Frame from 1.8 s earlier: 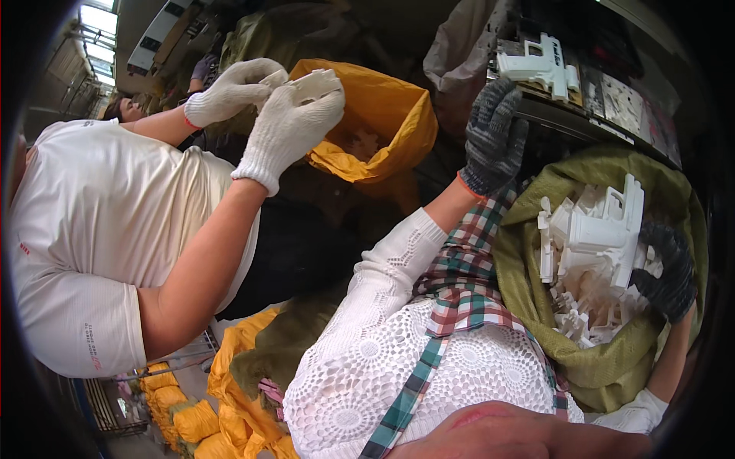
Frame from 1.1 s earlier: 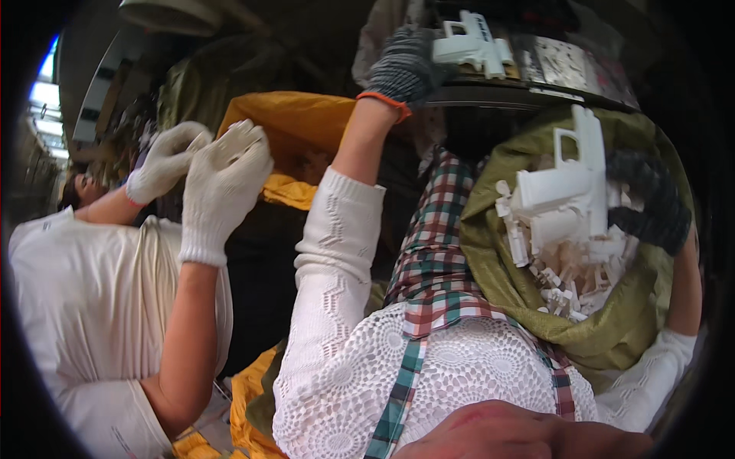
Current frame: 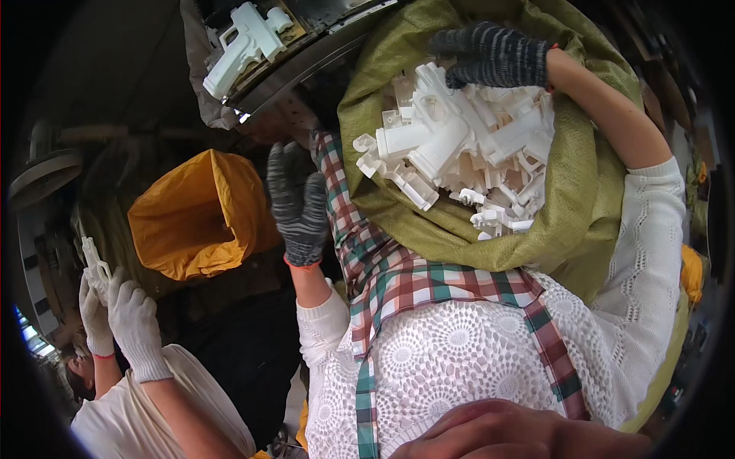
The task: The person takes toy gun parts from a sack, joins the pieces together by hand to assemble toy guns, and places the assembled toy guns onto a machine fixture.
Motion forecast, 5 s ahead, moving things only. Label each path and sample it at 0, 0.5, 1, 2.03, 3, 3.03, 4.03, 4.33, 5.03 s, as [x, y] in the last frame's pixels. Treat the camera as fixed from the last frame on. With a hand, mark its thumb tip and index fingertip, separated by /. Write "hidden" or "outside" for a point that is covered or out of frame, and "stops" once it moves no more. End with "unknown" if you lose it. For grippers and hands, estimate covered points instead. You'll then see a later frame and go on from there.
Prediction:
white toy gun: [446, 124] [443, 110] [385, 77] [247, 49] [247, 49] [247, 49] hidden hidden hidden
white toy gun: hidden hidden hidden [436, 127] [369, 77] [368, 73] [243, 46] stops
white toy gun: hidden hidden hidden hidden hidden hidden [448, 107] [422, 113] [350, 134]
left hand: [322, 177]/[285, 146] [424, 183]/[385, 127] [313, 111]/[302, 90] [248, 180]/[217, 168] [251, 133]/[246, 112] [235, 134]/[225, 116] [207, 213]/[169, 215] [317, 170]/[284, 136] [352, 172]/[322, 136]
right hand: [457, 84]/[441, 50] [434, 58]/[409, 32] [450, 97]/[427, 63] [374, 65]/[353, 58] [444, 85]/[409, 40] [448, 78]/[413, 32] [286, 25]/[267, 11] [400, 158]/[354, 159] [406, 140]/[357, 103]

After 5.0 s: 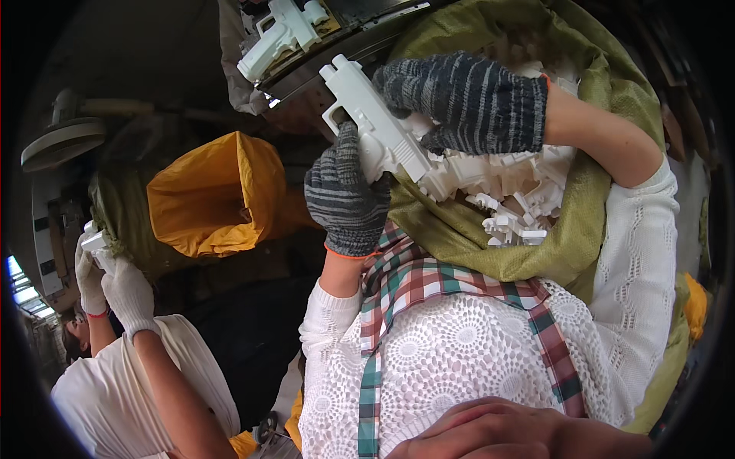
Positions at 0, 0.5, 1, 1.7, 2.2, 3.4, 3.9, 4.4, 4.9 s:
white toy gun: [284, 34] [284, 34] [209, 130] hidden hidden hidden hidden hidden hidden
white toy gun: [373, 126] [396, 71] [296, 31] [289, 34] [289, 34] [255, 69] hidden hidden hidden
white toy gun: hidden hidden [471, 110] [466, 101] [392, 122] [326, 21] [279, 32] stops
white toy gun: [94, 242] [94, 242] [94, 242] [94, 242] [94, 242] [94, 242] [94, 242] [135, 186] [200, 104]
left hand: [373, 165]/[347, 127] [282, 61]/[232, 43] [230, 157]/[189, 159] [355, 150]/[332, 111] [382, 152]/[360, 110] [276, 109]/[240, 89] [136, 193]/[150, 166] [127, 180]/[140, 154] [259, 149]/[244, 127]
right hand: [426, 138]/[382, 98] [467, 67]/[439, 24] [345, 25]/[314, 4] [499, 119]/[471, 73] [447, 92]/[408, 59] [376, 26]/outside [393, 26]/[352, 16] [432, 71]/[399, 48] [390, 106]/[347, 38]

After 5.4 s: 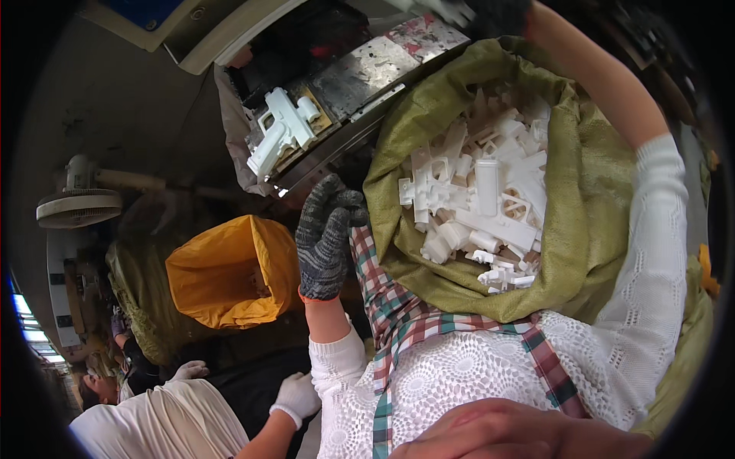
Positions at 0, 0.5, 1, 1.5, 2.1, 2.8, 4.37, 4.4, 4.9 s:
white toy gun: [283, 130] [283, 130] [283, 130] [283, 130] [283, 130] [259, 138] hidden hidden hidden
white toy gun: [430, 181] [421, 192] [436, 175] [390, 184] [414, 145] [323, 121] [287, 129] stops
white toy gun: hidden hidden hidden hidden hidden hidden [411, 210] [406, 210] [385, 135]
left hand: [342, 214]/[335, 181] [341, 230]/[340, 211] [373, 226]/[360, 200] [380, 213]/[362, 184] [332, 203]/[307, 188] [276, 183]/[249, 158] [389, 232]/[382, 208] [381, 236]/[373, 212] [306, 152]/[253, 145]
right hand: outside [438, 202]/[415, 188] [434, 151]/[415, 154] [430, 200]/[397, 162] [464, 136]/[446, 100] [375, 114]/[342, 82] [450, 176]/[431, 156] [447, 190]/[421, 166] [441, 142]/[418, 97]

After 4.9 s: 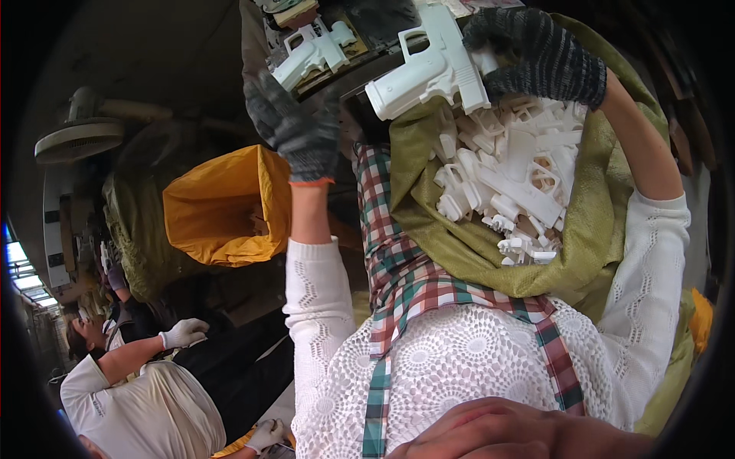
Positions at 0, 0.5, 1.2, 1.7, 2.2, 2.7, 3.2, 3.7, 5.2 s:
white toy gun: [312, 53] [238, 143] hidden hidden hidden hidden hidden hidden hidden
white toy gun: [434, 69] [320, 48] [322, 49] [322, 49] [322, 49] [322, 49] [304, 55] hidden hidden
white toy gun: [519, 180] [519, 180] [519, 180] [508, 87] [397, 138] [434, 147] [375, 51] [304, 54] [323, 40]
white toy gun: hidden hidden hidden hidden hidden hidden [499, 110] [499, 110] [391, 45]
left hand: [332, 82]/[272, 67] [253, 176]/[210, 170] [351, 180]/[343, 157] [418, 197]/[420, 167] [328, 130]/[376, 111] [385, 110]/[398, 109] [303, 99]/[280, 72] [278, 197]/[261, 184] [319, 78]/[297, 46]
right hand: [487, 96]/[468, 44] [363, 44]/[336, 26] [535, 144]/[500, 117] [533, 85]/[511, 42] [489, 107]/[464, 69] [487, 150]/[464, 126] [428, 52]/[396, 18] [447, 62]/[457, 58] [449, 52]/[430, 18]

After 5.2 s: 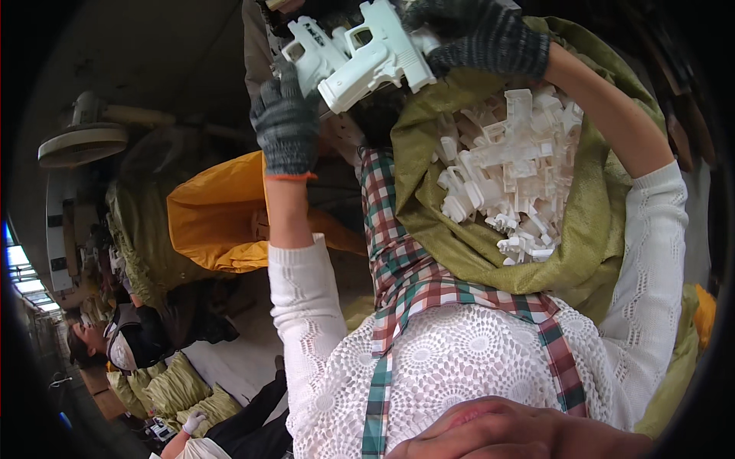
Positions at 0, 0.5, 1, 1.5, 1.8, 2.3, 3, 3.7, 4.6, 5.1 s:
white toy gun: [379, 57] [313, 67] [313, 67] [313, 67] [313, 67] [281, 77] hidden hidden hidden hidden
white toy gun: hidden hidden [455, 110] [423, 186] [431, 145] [347, 84] [305, 67] [305, 67] [304, 65] hidden
white toy gun: hidden hidden hidden hidden hidden hidden hidden [408, 144] [373, 70] [312, 65]
left hand: [313, 92]/[290, 62] [268, 210]/[246, 201] [396, 186]/[395, 161] [378, 152]/[392, 144] [342, 137]/[342, 124] [297, 100]/[279, 71] [332, 185]/[316, 161] [400, 164]/[401, 142] [299, 108]/[277, 77] [272, 209]/[234, 198]
right hand: [435, 59]/[416, 27] [402, 72]/[384, 63] [485, 112]/[467, 95] [472, 179]/[437, 164] [485, 152]/[459, 121] [428, 76]/[398, 36] [530, 170]/[499, 155] [470, 161]/[440, 117] [432, 73]/[405, 35] [389, 78]/[372, 60]

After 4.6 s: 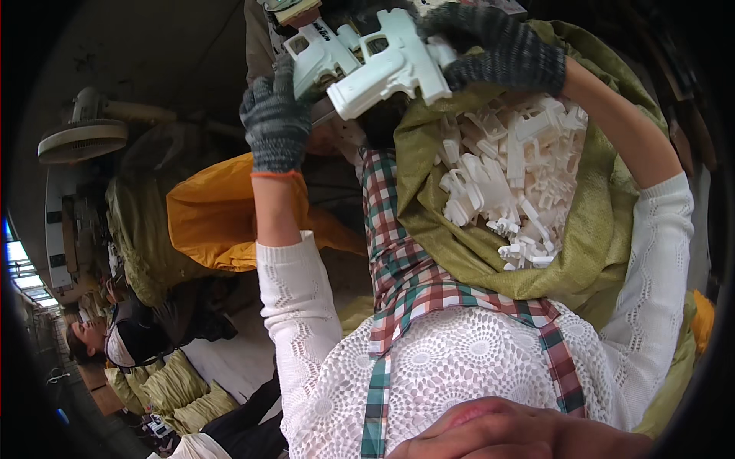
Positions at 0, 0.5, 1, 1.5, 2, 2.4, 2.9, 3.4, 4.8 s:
white toy gun: [394, 67] [329, 56] [329, 56] [329, 56] [329, 56] [329, 56] [329, 56] [329, 56] hidden
white toy gun: hidden hidden [448, 166] [427, 158] [517, 103] hidden hidden hidden hidden
white toy gun: hidden hidden hidden hidden hidden [479, 187] [449, 192] [442, 182] [322, 51]
left hand: [311, 99]/[290, 66] [276, 200]/[238, 187] [449, 174]/[423, 132] [376, 176]/[369, 151] [398, 169]/[400, 152] [474, 235]/[475, 190] [427, 205]/[423, 180] [403, 208]/[387, 178] [322, 189]/[301, 167]
right hand: [452, 74]/[427, 33] [406, 75]/[391, 55] [458, 179]/[427, 132] [480, 173]/[460, 124] [562, 122]/[547, 80] outside [543, 61]/[532, 54] [481, 209]/[462, 158] [472, 135]/[460, 121]

